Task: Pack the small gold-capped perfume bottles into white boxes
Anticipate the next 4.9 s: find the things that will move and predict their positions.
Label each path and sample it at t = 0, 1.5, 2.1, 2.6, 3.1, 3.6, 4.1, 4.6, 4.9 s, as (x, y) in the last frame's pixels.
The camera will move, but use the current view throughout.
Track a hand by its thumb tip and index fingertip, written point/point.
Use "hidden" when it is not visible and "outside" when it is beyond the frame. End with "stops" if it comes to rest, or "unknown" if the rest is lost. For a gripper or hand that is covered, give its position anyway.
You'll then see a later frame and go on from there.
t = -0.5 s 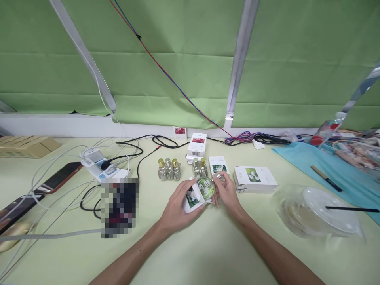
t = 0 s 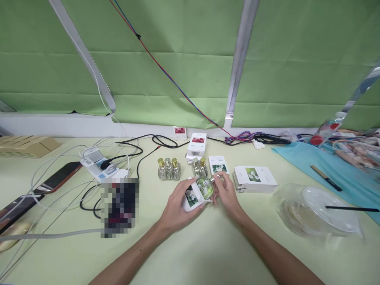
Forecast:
right hand: (213, 175)/(214, 179) (207, 181)/(208, 184) (204, 184)/(204, 186) (202, 188)/(200, 188) (201, 189)/(197, 188) (200, 192)/(195, 190) (201, 192)/(196, 188) (206, 181)/(205, 179) (207, 183)/(205, 176)

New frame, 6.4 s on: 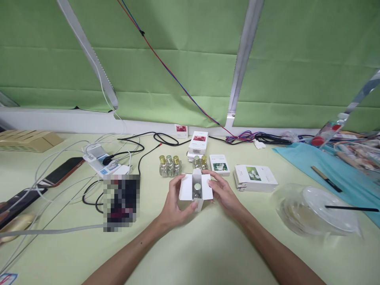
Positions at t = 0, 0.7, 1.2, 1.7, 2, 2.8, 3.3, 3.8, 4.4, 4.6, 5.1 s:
left hand: (196, 200)/(185, 177) (192, 196)/(185, 176) (190, 195)/(187, 174) (191, 194)/(190, 173) (191, 196)/(194, 175) (189, 198)/(200, 180) (197, 202)/(200, 180) (197, 196)/(200, 180) (195, 195)/(199, 179) (194, 194)/(198, 179) (187, 190)/(188, 173)
right hand: (208, 181)/(202, 173) (207, 183)/(201, 177) (206, 185)/(201, 179) stops

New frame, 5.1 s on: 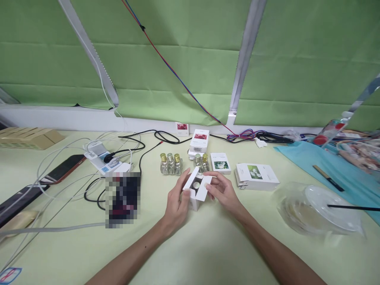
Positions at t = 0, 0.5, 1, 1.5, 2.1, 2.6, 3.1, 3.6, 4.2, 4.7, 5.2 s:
left hand: (188, 188)/(189, 171) (182, 185)/(187, 174) (188, 184)/(187, 176) (188, 182)/(187, 178) (190, 189)/(188, 175) (192, 191)/(192, 175) (191, 187)/(191, 174) (196, 192)/(196, 176) (194, 190)/(194, 176) (193, 195)/(196, 177) (198, 194)/(197, 177)

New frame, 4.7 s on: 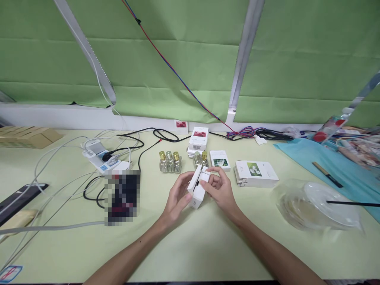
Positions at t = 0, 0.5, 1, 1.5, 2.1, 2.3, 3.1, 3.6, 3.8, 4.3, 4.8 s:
left hand: (192, 193)/(195, 174) (197, 192)/(196, 175) (196, 188)/(195, 175) (192, 186)/(194, 174) (189, 186)/(197, 178) (188, 185)/(198, 178) (187, 187)/(199, 179) (194, 190)/(201, 180) (195, 191)/(202, 180) (195, 193)/(202, 180) (196, 194)/(203, 181)
right hand: (201, 181)/(207, 173) (201, 180)/(206, 172) (202, 180)/(208, 168) (201, 181)/(204, 173) (205, 177)/(203, 174) (207, 177)/(203, 175) (207, 178)/(206, 177) (206, 179)/(206, 177) (205, 180)/(207, 177) (207, 177)/(207, 177) (208, 175)/(210, 174)

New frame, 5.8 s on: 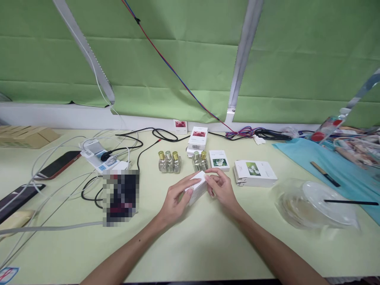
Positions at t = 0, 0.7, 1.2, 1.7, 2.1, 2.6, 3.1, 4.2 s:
white perfume box with green flower picture: (197, 188) (198, 187) (196, 188) (202, 193) (204, 196) (202, 190) (200, 192) (216, 183)
left hand: (192, 189)/(201, 181) (192, 187)/(200, 179) (188, 187)/(196, 176) (195, 187)/(199, 175) (205, 203)/(200, 179) (203, 197)/(199, 179) (203, 196)/(194, 179) (189, 180)/(194, 180)
right hand: (205, 176)/(206, 174) (205, 175)/(206, 175) (207, 175)/(206, 174) (209, 173)/(207, 172) (213, 170)/(206, 173) (203, 188)/(202, 174) (201, 207)/(191, 173) (222, 198)/(209, 167)

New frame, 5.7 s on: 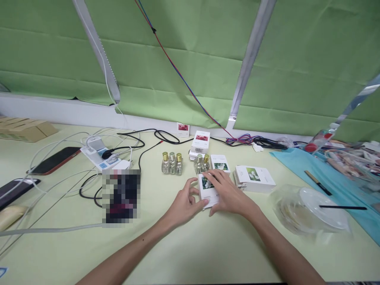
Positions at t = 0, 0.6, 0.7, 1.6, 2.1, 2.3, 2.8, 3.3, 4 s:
white perfume box with green flower picture: (208, 191) (208, 186) (207, 185) (199, 182) (196, 182) (196, 182) (198, 182) (204, 186) (205, 185)
white perfume box with green flower picture: (220, 164) (220, 165) (220, 164) (220, 175) (222, 183) (221, 185) (217, 186) (217, 187) (214, 188)
left hand: (208, 198)/(199, 180) (201, 195)/(200, 184) (201, 195)/(199, 185) (197, 193)/(190, 189) (196, 192)/(191, 181) (196, 192)/(191, 181) (198, 193)/(194, 185) (201, 201)/(203, 190) (209, 207)/(202, 192)
right hand: (211, 215)/(202, 174) (217, 166)/(214, 155) (217, 168)/(214, 154) (216, 186)/(212, 157) (216, 192)/(216, 167) (214, 191)/(216, 173) (210, 173)/(215, 184) (215, 175)/(216, 191) (211, 177)/(211, 187)

